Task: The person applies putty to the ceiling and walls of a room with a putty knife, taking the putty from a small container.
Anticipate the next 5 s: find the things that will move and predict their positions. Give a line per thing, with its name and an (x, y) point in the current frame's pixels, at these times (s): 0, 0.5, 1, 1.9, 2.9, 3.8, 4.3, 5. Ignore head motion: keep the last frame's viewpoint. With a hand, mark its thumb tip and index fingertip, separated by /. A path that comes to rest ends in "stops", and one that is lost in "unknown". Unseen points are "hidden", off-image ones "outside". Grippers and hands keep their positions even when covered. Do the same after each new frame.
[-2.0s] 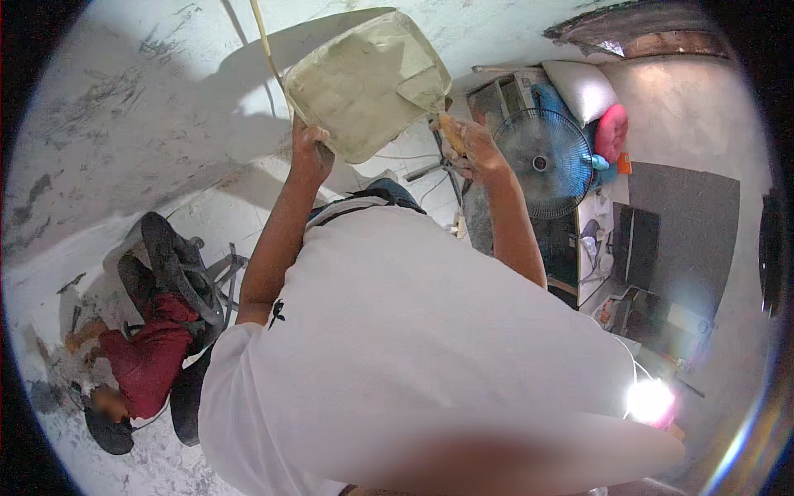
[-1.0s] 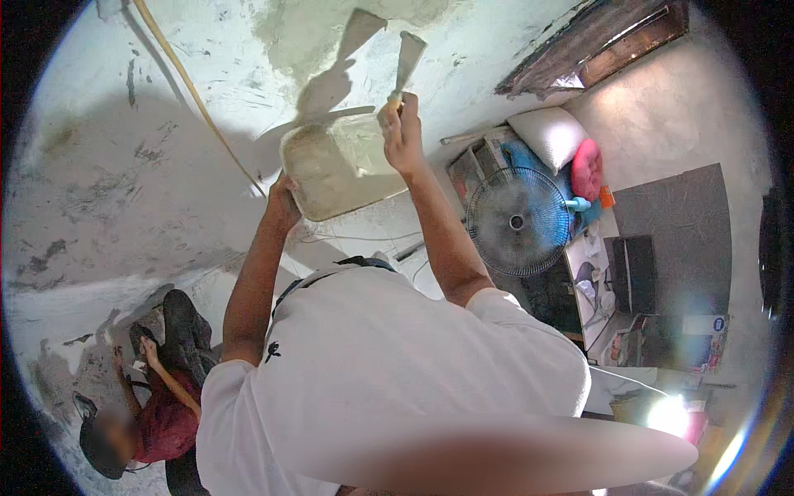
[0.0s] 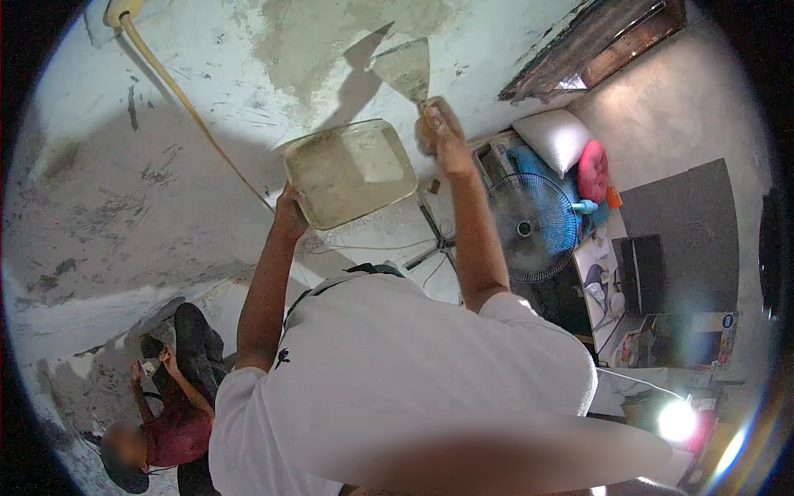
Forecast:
rectangular plastic putty container: (350, 174) (366, 164) (363, 161) (358, 172) (342, 189) (324, 180) (337, 187) (338, 173)
putty knife with wooden handle: (414, 91) (441, 11) (416, 18) outside outside (385, 136) (383, 192) (396, 140)
left hand: (301, 191)/(312, 170) (314, 176)/(325, 156) (325, 183)/(323, 155) (311, 191)/(315, 165) (297, 205)/(308, 178) (281, 205)/(287, 179) (301, 222)/(303, 185) (289, 197)/(303, 167)
right hand: (432, 112)/(421, 112) (466, 33)/(459, 14) (461, 23)/(450, 4) (445, 26)/(440, 5) (331, 10)/outside (407, 161)/(400, 157) (399, 197)/(393, 205) (420, 169)/(413, 157)

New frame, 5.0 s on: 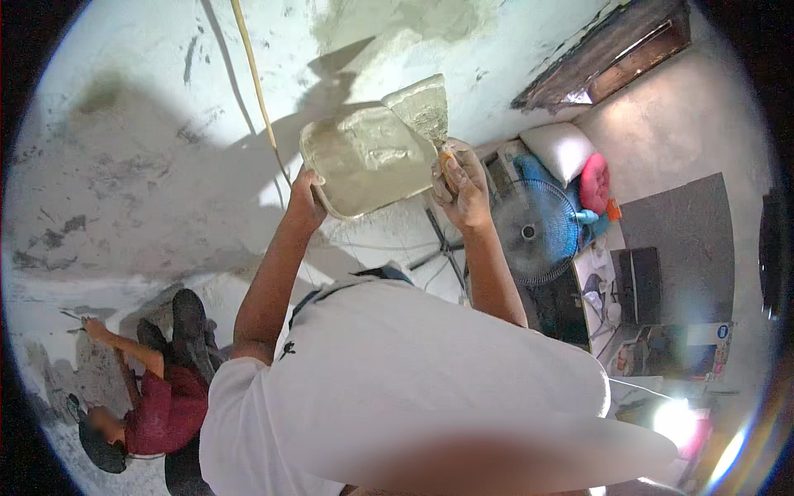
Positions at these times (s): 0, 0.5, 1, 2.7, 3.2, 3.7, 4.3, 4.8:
rectangular plastic putty container: (368, 160) (371, 145) (370, 140) (357, 168) stops
putty knife with wooden handle: (433, 130) (474, 41) outside outside outside (404, 5) outside (457, 9)
left hand: (321, 178)/(333, 152) (311, 154)/(329, 139) (304, 153)/(327, 130) (301, 186)/(318, 165) (297, 185)/(313, 164) (302, 191)/(311, 165) stops
right hand: (454, 158)/(446, 147) (506, 79)/(492, 56) (496, 7)/outside (402, 38)/outside (393, 40)/(410, 10) (404, 52)/(423, 21) outside (456, 37)/(444, 34)

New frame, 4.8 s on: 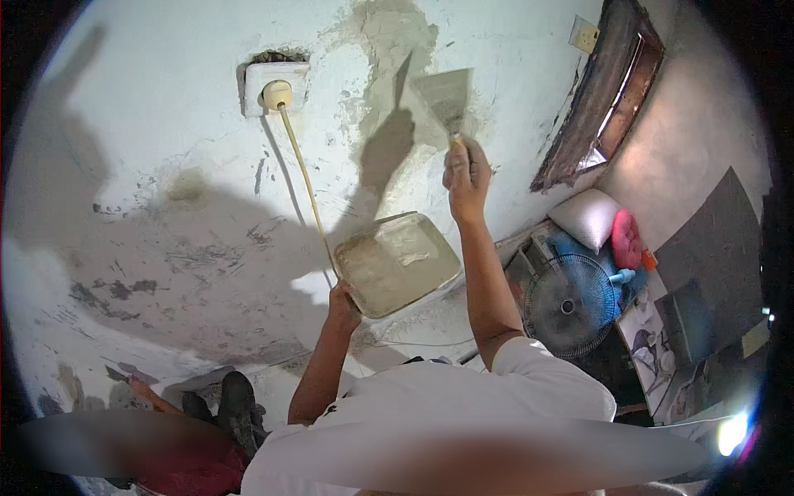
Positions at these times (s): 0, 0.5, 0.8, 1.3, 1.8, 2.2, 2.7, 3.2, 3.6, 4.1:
rectangular plastic putty container: (397, 264) (392, 267) (395, 267) (396, 269) (391, 274) (382, 289) (398, 296) (416, 311) (404, 330) (367, 381)
putty knife with wooden handle: (450, 118) (385, 76) (391, 92) (392, 77) (399, 152) (455, 238) (458, 257) (473, 264) (462, 273) (408, 343)
left hand: (353, 286)/(361, 267) (352, 289)/(361, 268) (353, 284)/(363, 265) (357, 293)/(367, 267) (352, 298)/(361, 278) (344, 323)/(353, 300) (378, 344)/(373, 317) (410, 361)/(394, 339) (397, 384)/(383, 361) (367, 435)/(351, 410)
right hand: (454, 143)/(446, 142) (386, 125)/(394, 95) (398, 142)/(400, 110) (389, 129)/(399, 102) (411, 194)/(412, 168) (469, 260)/(460, 255) (479, 268)/(466, 272) (497, 275)/(486, 267) (483, 278)/(473, 279) (435, 342)/(424, 341)

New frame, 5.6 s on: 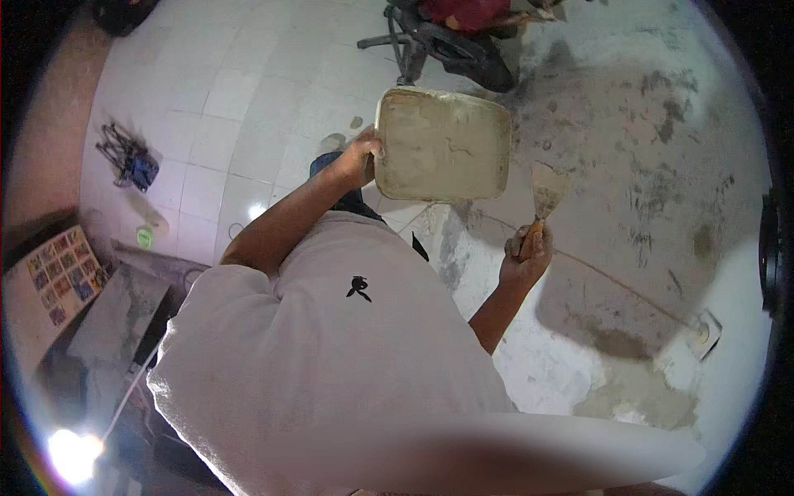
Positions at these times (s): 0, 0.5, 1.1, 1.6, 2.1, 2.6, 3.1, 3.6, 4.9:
rectangular plastic putty container: (442, 145) (427, 129) (397, 112) (361, 10) outside outside outside outside hidden
putty knife with wooden handle: (542, 207) (535, 157) (475, 124) outside outside outside outside outside hidden
left hand: (382, 147)/(401, 127) (363, 156)/(377, 127) (327, 143)/(334, 103) (312, 38)/(319, 21) outside outside outside outside unknown
right hand: (540, 229)/(538, 222) (539, 180)/(534, 172) (479, 127)/(468, 112) (456, 15)/(446, 5) outside outside outside outside unknown

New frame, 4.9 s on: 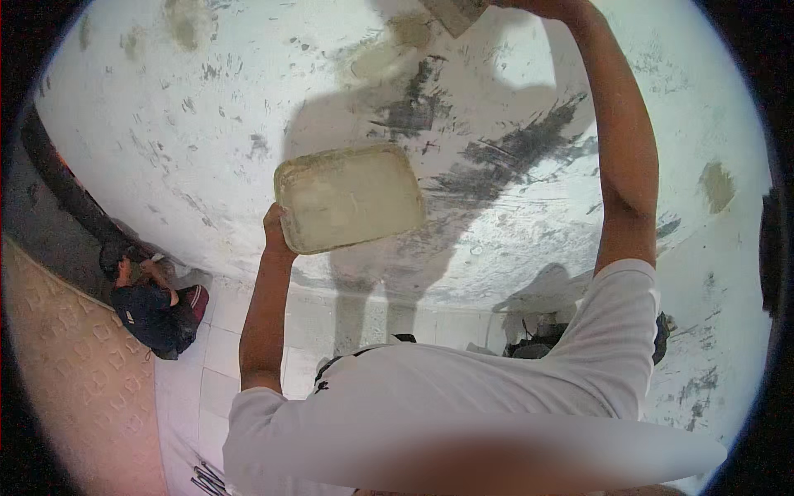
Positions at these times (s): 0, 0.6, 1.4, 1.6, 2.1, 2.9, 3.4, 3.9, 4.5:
rectangular plastic putty container: (350, 198) (368, 191) (376, 186) (378, 186) (368, 185) (366, 186) (363, 211) (348, 221) (264, 281)
putty knife with wooden handle: (469, 9) (448, 13) hidden hidden hidden hidden (392, 139) (372, 138) (404, 115)
left hand: (282, 202)/(301, 186) (301, 174)/(327, 170) (318, 166)/(337, 164) (314, 170)/(334, 166) (315, 168)/(338, 163) (312, 166)/(334, 165) (315, 195)/(337, 193) (304, 207)/(325, 207) (222, 302)/(237, 289)
right hand: outside outside outside outside outside (328, 17)/outside (394, 160)/(396, 160) (372, 147)/(373, 150) (409, 137)/(412, 142)

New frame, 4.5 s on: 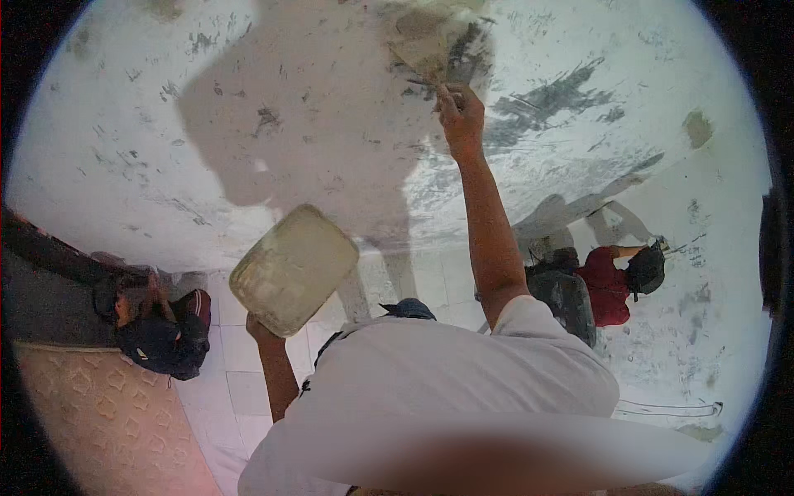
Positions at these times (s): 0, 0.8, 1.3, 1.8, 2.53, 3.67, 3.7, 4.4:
rectangular plastic putty container: (294, 269) (267, 297) (269, 296) (270, 300) (274, 304) (285, 296) (286, 294) (313, 289)
putty knife with wooden handle: (434, 72) (456, 61) (455, 64) (486, 86) (352, 122) (514, 57) (510, 45) (541, 23)
left hand: (257, 306)/(265, 286) (249, 356)/(245, 328) (252, 352)/(248, 323) (254, 353)/(251, 326) (261, 356)/(255, 329) (273, 349)/(264, 321) (277, 351)/(267, 322) (306, 342)/(294, 315)
right hand: (444, 95)/(444, 99) (469, 83)/(473, 84) (467, 83)/(469, 83) (491, 108)/(492, 101) (367, 154)/(366, 127) (520, 60)/(517, 54) (521, 59)/(517, 52) (551, 46)/(552, 33)

